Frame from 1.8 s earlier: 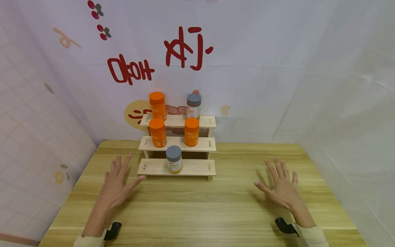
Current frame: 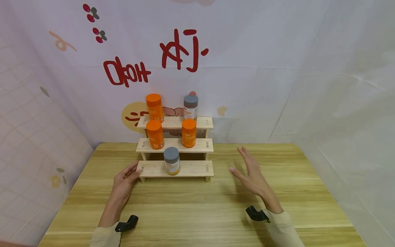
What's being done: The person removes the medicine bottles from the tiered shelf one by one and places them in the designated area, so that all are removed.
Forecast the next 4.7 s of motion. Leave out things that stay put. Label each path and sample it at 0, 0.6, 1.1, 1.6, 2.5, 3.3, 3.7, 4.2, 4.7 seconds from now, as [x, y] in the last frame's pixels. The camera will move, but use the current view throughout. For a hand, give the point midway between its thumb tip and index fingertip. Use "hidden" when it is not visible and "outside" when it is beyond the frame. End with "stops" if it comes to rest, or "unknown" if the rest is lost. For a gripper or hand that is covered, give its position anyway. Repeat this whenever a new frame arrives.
right hand: [234, 159] [226, 152] [219, 144] [214, 134] [208, 119] [199, 111] [193, 107] [189, 105] [190, 105]

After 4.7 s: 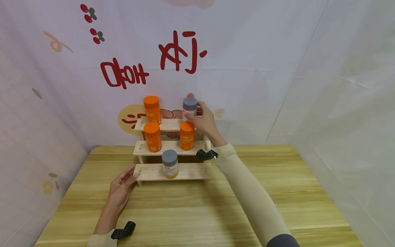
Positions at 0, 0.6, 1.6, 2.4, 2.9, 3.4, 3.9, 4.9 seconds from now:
white medicine bottle with gray cap: [189, 110] [198, 114] [223, 120] [230, 130] [233, 137] [233, 142] stops
right hand: [188, 107] [198, 110] [222, 116] [230, 126] [233, 133] [234, 139] [234, 142] [237, 138]

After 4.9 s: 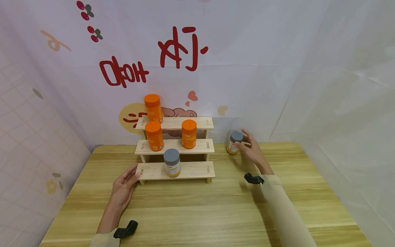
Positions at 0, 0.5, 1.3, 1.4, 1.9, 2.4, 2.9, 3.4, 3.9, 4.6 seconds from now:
right hand: [240, 136] [240, 135] [230, 130] [228, 129] [214, 129] [203, 125] [189, 119] [176, 112] [167, 107] [156, 103]

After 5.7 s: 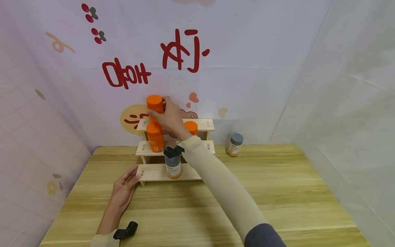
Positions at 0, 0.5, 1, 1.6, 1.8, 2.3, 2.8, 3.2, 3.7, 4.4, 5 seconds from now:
orange medicine bottle: [156, 109] [162, 107] [169, 108] [181, 114] [186, 116] [199, 120] [213, 124] [226, 130] [237, 133] [252, 133] [257, 137]
right hand: [153, 105] [158, 102] [165, 103] [178, 108] [183, 110] [197, 114] [212, 120] [225, 126] [237, 129] [253, 129] [259, 132]

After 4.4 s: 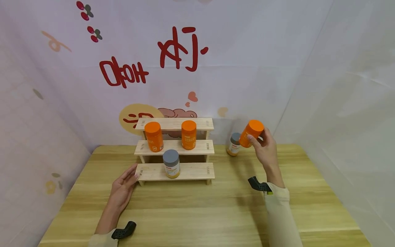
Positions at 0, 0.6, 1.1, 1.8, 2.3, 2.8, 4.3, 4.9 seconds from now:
orange medicine bottle: [251, 134] [257, 137] [256, 142] [252, 146] stops
right hand: [253, 130] [259, 133] [260, 139] [257, 143] [258, 142] [258, 137] [233, 135] [223, 138]

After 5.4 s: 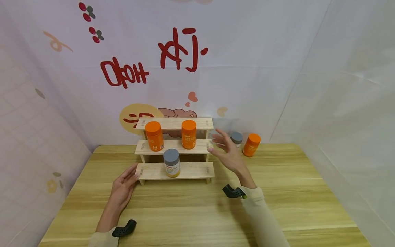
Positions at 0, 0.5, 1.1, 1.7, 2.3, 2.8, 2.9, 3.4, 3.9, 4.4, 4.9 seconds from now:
orange medicine bottle: [189, 134] [189, 134] [189, 135] [190, 135] [201, 136] [214, 139] [217, 139] [226, 143] [231, 146] [234, 152] [237, 157]
right hand: [212, 139] [197, 137] [186, 133] [188, 134] [198, 136] [212, 139] [216, 140] [225, 144] [230, 147] [234, 153] [237, 157]

